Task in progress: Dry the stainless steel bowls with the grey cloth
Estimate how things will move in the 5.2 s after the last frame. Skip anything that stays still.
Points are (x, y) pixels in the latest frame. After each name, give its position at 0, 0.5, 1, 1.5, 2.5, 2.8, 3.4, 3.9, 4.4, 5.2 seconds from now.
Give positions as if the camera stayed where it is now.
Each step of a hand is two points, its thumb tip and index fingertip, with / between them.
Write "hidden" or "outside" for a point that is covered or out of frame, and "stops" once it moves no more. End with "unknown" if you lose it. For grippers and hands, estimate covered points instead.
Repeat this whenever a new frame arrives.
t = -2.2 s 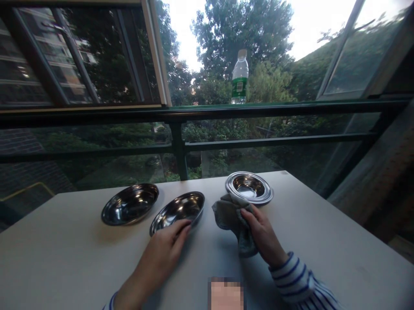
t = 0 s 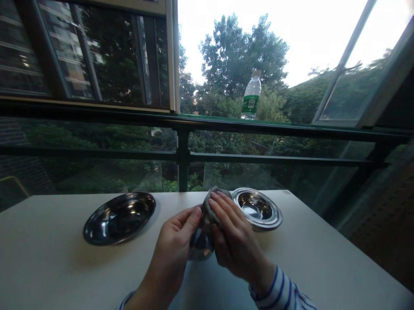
stainless steel bowl: (204, 228) (199, 228) (198, 228) (199, 229) (199, 228) (208, 229) (196, 222) (198, 220) (197, 218) (198, 222)
grey cloth: (212, 212) (215, 207) (215, 206) (216, 205) (215, 205) (225, 231) (216, 209) (209, 216) (214, 207) (216, 205)
left hand: (204, 208)/(209, 204) (204, 209)/(208, 206) (202, 209)/(207, 207) (204, 210)/(208, 208) (204, 209)/(207, 207) (205, 209)/(208, 211) (192, 203)/(195, 206) (193, 203)/(197, 205) (196, 206)/(200, 209) (196, 204)/(204, 220)
right hand: (214, 232)/(206, 204) (208, 241)/(200, 212) (209, 243)/(200, 213) (208, 247)/(199, 216) (208, 249)/(199, 217) (230, 214)/(219, 195) (210, 254)/(199, 224) (206, 264)/(190, 237) (208, 255)/(195, 227) (210, 250)/(200, 220)

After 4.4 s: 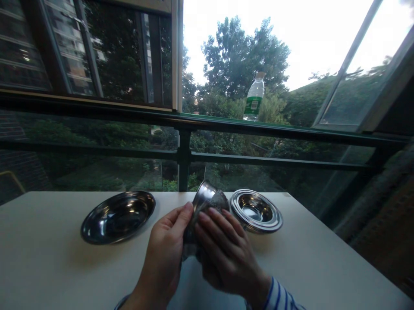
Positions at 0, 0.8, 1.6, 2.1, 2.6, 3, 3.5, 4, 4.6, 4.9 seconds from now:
stainless steel bowl: (198, 219) (199, 223) (204, 229) (212, 228) (214, 230) (214, 231) (213, 231) (208, 230) (208, 228) (203, 235)
grey cloth: (215, 208) (217, 206) (220, 214) (231, 241) (233, 242) (233, 242) (234, 244) (229, 241) (225, 232) (219, 210)
left hand: (197, 206)/(201, 209) (197, 204)/(205, 221) (203, 210)/(206, 229) (207, 214)/(210, 234) (210, 213)/(211, 233) (210, 214)/(211, 234) (209, 213)/(211, 230) (207, 212)/(209, 228) (208, 211)/(212, 218) (207, 213)/(211, 215)
right hand: (208, 257)/(196, 228) (211, 252)/(201, 221) (217, 242)/(209, 212) (233, 218)/(223, 195) (237, 213)/(227, 193) (237, 214)/(227, 194) (238, 216)/(227, 195) (233, 220)/(222, 196) (226, 229)/(217, 204) (214, 256)/(204, 222)

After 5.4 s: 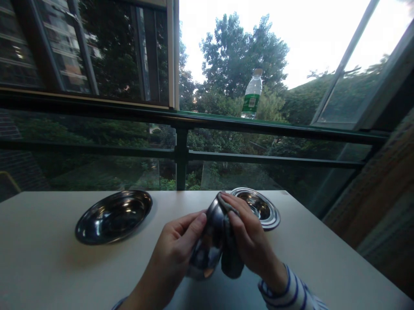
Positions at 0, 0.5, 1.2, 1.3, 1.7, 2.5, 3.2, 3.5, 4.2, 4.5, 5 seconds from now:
stainless steel bowl: (209, 237) (210, 234) (200, 234) (203, 233) (196, 228) (193, 224) (198, 225) (204, 227) (204, 232) (204, 232) (199, 231)
grey cloth: (230, 243) (231, 240) (218, 212) (218, 220) (216, 209) (210, 210) (211, 205) (213, 217) (217, 219) (221, 220) (216, 213)
left hand: (210, 216)/(217, 225) (206, 214)/(213, 219) (203, 211)/(209, 215) (204, 211)/(210, 216) (196, 206)/(204, 209) (190, 202)/(198, 207) (204, 209)/(208, 209) (208, 213)/(213, 219) (209, 215)/(215, 222) (206, 212)/(213, 220) (201, 209)/(207, 215)
right hand: (230, 215)/(219, 197) (235, 205)/(223, 194) (215, 252)/(202, 224) (220, 240)/(208, 214) (213, 253)/(200, 224) (202, 263)/(187, 234) (206, 251)/(195, 221) (219, 231)/(209, 205) (220, 238)/(210, 210) (222, 234)/(212, 206) (212, 251)/(202, 217)

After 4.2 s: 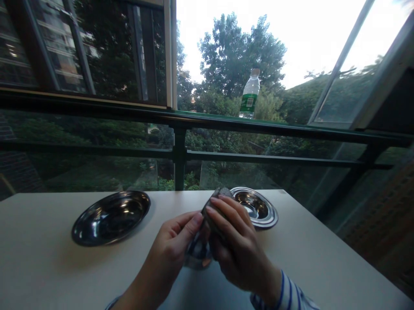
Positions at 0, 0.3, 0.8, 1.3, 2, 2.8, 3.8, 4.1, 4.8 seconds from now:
stainless steel bowl: (202, 232) (203, 232) (197, 231) (201, 226) (206, 232) (202, 235) (198, 230) (191, 229) (192, 230)
grey cloth: (215, 219) (219, 220) (215, 213) (217, 211) (224, 238) (218, 219) (215, 220) (208, 212) (212, 210)
left hand: (207, 215)/(213, 222) (204, 212)/(211, 220) (199, 210)/(205, 215) (203, 211)/(209, 211) (206, 212)/(206, 229) (204, 213)/(208, 224) (195, 207)/(202, 215) stops
right hand: (218, 238)/(208, 210) (220, 234)/(210, 206) (210, 251)/(201, 218) (212, 243)/(205, 211) (226, 221)/(215, 198) (216, 239)/(207, 211) (215, 245)/(205, 211) (205, 263)/(192, 232) (210, 261)/(194, 233)

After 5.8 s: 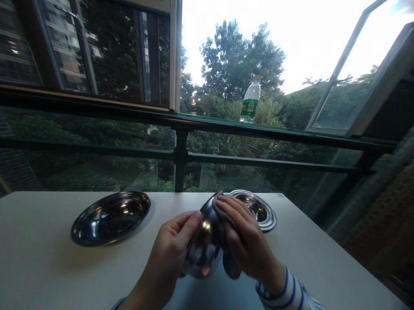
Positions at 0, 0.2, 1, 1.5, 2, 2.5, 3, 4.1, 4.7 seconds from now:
grey cloth: (227, 235) (225, 231) (229, 243) (227, 245) (220, 219) (216, 213) (220, 229) (226, 246) (220, 226)
left hand: (205, 213)/(209, 220) (204, 213)/(209, 220) (208, 217)/(207, 237) (205, 213)/(211, 222) (203, 212)/(210, 221) (202, 212)/(205, 217) (202, 214)/(203, 232) (209, 217)/(210, 224) (204, 212)/(207, 220)
right hand: (226, 228)/(214, 206) (225, 234)/(214, 208) (232, 219)/(222, 199) (229, 228)/(219, 205) (217, 252)/(206, 224) (210, 259)/(199, 229) (222, 238)/(213, 215) (230, 226)/(218, 204) (223, 247)/(212, 219)

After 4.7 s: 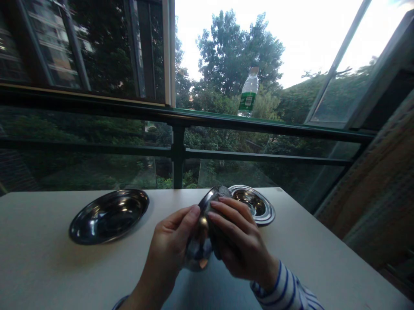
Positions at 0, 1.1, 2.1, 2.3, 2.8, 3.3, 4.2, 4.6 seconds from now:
stainless steel bowl: (202, 230) (200, 224) (211, 231) (208, 233) (199, 226) (195, 223) (205, 224) (208, 228)
grey cloth: (218, 221) (218, 209) (230, 235) (219, 216) (219, 222) (207, 215) (219, 226) (221, 225)
left hand: (202, 208)/(205, 216) (202, 212)/(210, 215) (210, 218)/(217, 237) (210, 216)/(214, 224) (199, 206)/(204, 219) (195, 205)/(200, 206) (204, 210)/(212, 209) (209, 214)/(219, 215)
right hand: (221, 242)/(210, 214) (215, 247)/(206, 220) (234, 218)/(222, 198) (219, 247)/(208, 216) (219, 234)/(209, 216) (211, 245)/(202, 212) (219, 232)/(209, 206) (221, 234)/(212, 206)

